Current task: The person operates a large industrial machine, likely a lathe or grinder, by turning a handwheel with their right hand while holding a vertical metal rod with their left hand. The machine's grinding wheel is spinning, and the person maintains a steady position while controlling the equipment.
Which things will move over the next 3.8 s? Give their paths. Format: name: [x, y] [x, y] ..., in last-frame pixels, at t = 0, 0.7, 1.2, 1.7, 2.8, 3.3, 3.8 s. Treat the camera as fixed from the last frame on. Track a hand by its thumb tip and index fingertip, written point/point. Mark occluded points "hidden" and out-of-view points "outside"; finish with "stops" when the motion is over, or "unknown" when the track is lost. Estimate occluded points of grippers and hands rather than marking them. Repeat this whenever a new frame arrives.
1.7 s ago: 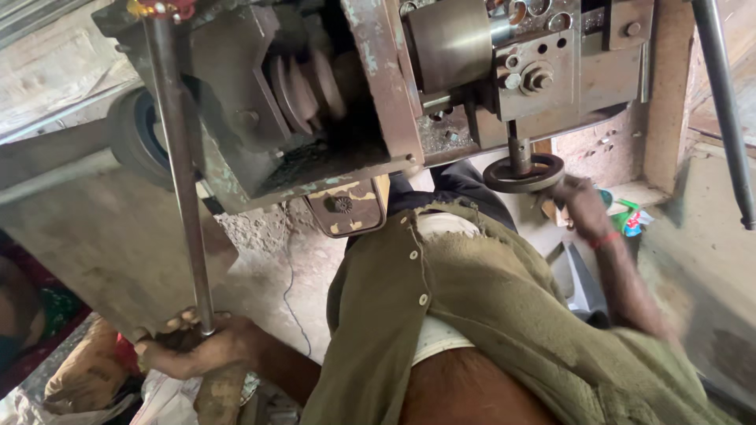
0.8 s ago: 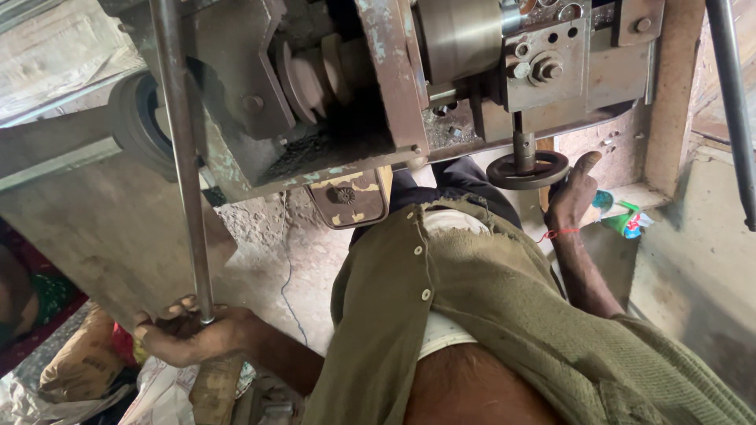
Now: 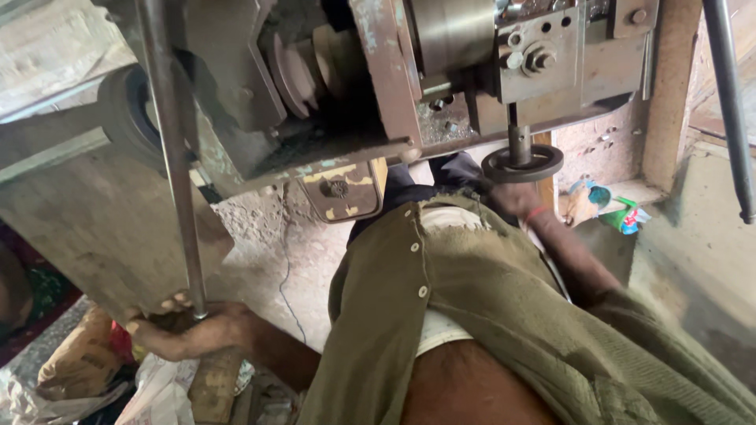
left hand: [154, 330]/[135, 331] [197, 313]/[161, 332] [146, 334]/[139, 324] [169, 307]/[138, 326] [166, 315]/[136, 326] [182, 308]/[148, 325] [135, 332]/[137, 308]
right hand: [491, 176]/[488, 165] [503, 172]/[500, 171] [492, 176]/[493, 179] [595, 149]/[553, 179] [540, 183]/[529, 189] [489, 179]/[474, 177] [494, 189]/[491, 195]

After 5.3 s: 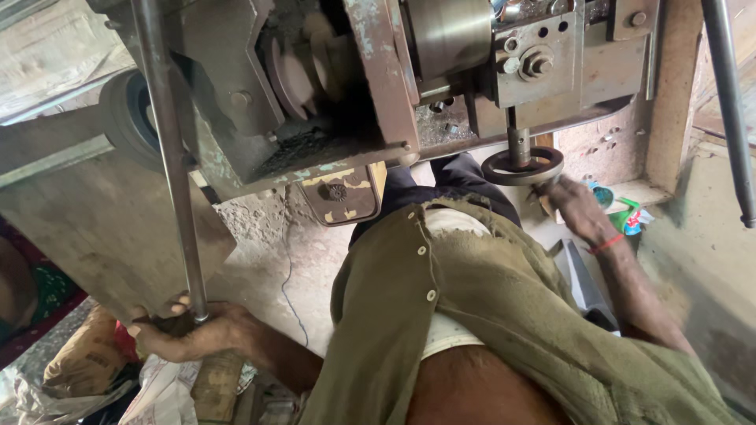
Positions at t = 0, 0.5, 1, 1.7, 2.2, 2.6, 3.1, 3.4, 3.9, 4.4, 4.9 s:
left hand: [140, 330]/[140, 311] [142, 334]/[129, 313] [178, 307]/[149, 330] [162, 337]/[146, 318] [179, 311]/[148, 326] [136, 334]/[131, 309] [130, 329]/[142, 305] [133, 329]/[149, 309] [138, 333]/[160, 318] [136, 335]/[154, 316] [134, 327]/[139, 301]
right hand: [539, 186]/[525, 186] [501, 183]/[495, 178] [500, 196]/[496, 192] [598, 149]/[547, 167] [483, 180]/[489, 174] [499, 201]/[494, 199] [500, 194]/[495, 183] [490, 185]/[494, 175] [593, 150]/[542, 157] [590, 138]/[553, 176] [544, 177]/[535, 175]

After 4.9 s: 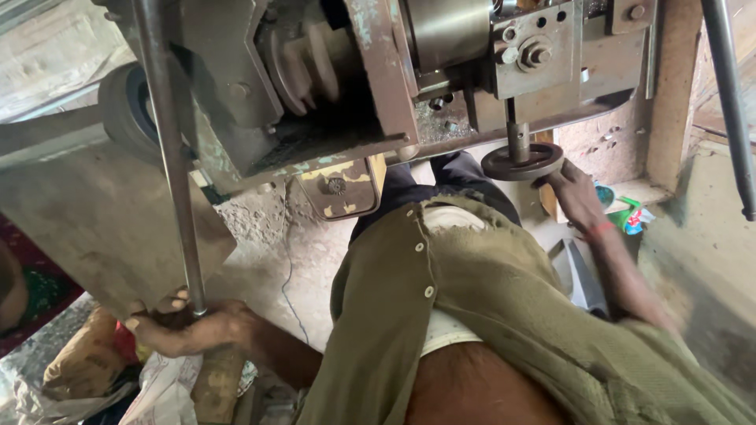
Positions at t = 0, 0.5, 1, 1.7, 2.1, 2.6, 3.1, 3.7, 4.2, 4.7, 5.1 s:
long steel lever rod: [174, 153] [181, 155] [209, 161] [212, 160] [189, 159] [189, 157] [189, 159] [184, 158] [201, 162] [208, 163] [190, 160]
left hand: [134, 326]/[139, 300] [133, 329]/[150, 310] [228, 305]/[194, 327] [214, 299]/[178, 326] [182, 305]/[148, 327] [178, 305]/[149, 325] [180, 303]/[147, 326] [183, 310]/[143, 332] [204, 307]/[176, 331] [198, 316]/[170, 321] [181, 305]/[150, 322]
right hand: [546, 177]/[536, 175] [509, 174]/[491, 166] [522, 178]/[514, 166] [498, 178]/[494, 168] [556, 179]/[540, 169] [592, 152]/[548, 155] [601, 148]/[558, 177] [507, 168]/[502, 171] [534, 171]/[515, 166] [506, 169]/[510, 166] [563, 169]/[549, 174]

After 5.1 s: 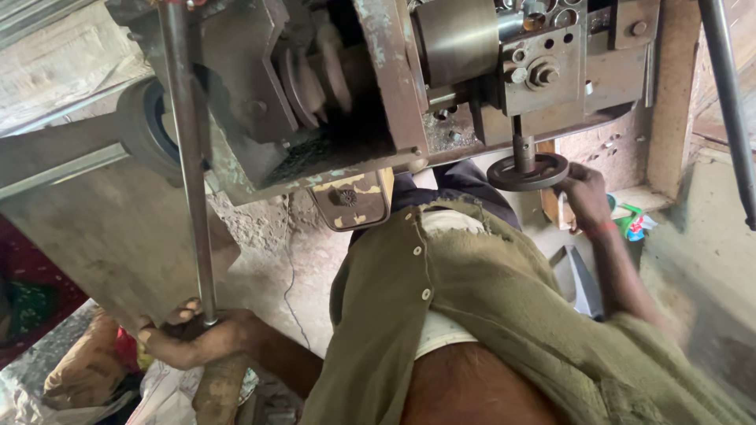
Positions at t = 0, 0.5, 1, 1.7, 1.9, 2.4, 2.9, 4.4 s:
left hand: [180, 312]/[149, 329] [173, 314]/[145, 333] [188, 304]/[150, 334] [168, 335]/[140, 327] [180, 314]/[153, 320] [148, 343]/[153, 318] [173, 326]/[144, 334] [205, 313]/[164, 333]
right hand: [555, 178]/[542, 182] [582, 162]/[539, 166] [594, 158]/[557, 191] [542, 198]/[531, 195] [499, 198]/[494, 195] [530, 199]/[516, 197] [567, 170]/[534, 169] [514, 182]/[492, 179]

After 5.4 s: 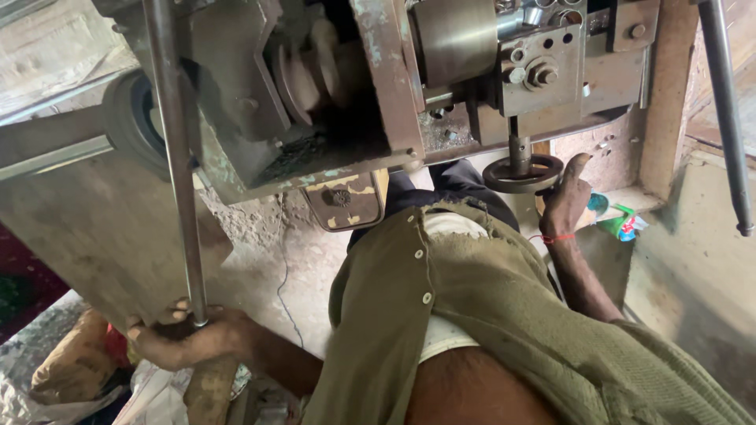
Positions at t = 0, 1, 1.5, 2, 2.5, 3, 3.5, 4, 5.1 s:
left hand: [161, 331]/[143, 327] [167, 313]/[134, 322] [160, 340]/[154, 308] [138, 339]/[132, 316] [169, 301]/[138, 325] [163, 340]/[139, 321] [176, 300]/[142, 324] [169, 306]/[137, 332] [145, 341]/[133, 308]
right hand: [590, 156]/[539, 162] [506, 177]/[503, 172] [525, 178]/[507, 169] [514, 175]/[512, 164] [594, 154]/[547, 168] [591, 151]/[547, 176] [555, 172]/[543, 181] [503, 177]/[493, 171] [588, 154]/[541, 170]

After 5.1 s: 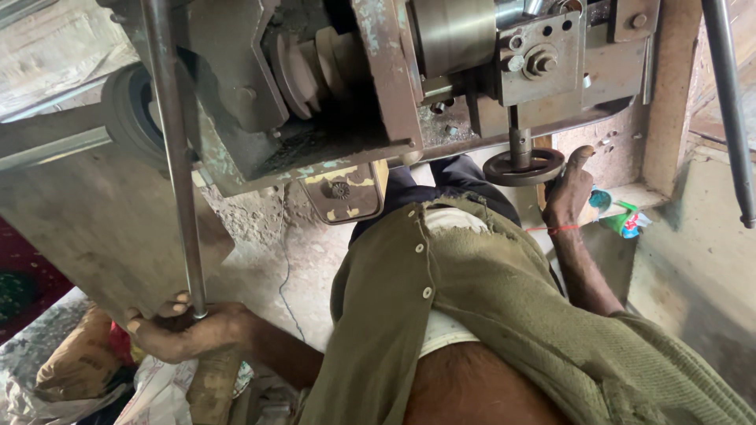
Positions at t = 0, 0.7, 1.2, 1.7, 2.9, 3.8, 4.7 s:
long steel lever rod: [178, 159] [176, 157] [196, 165] [175, 155] [182, 158] [177, 159] [173, 156]
left hand: [146, 339]/[134, 305] [172, 305]/[141, 324] [209, 304]/[163, 339] [171, 302]/[140, 314] [176, 318]/[142, 313] [131, 327]/[135, 310] [131, 326]/[133, 300]
right hand: [591, 149]/[544, 166] [516, 171]/[516, 168] [525, 173]/[506, 168] [515, 160]/[508, 154] [530, 180]/[516, 187] [489, 185]/[485, 171] [590, 145]/[541, 157]

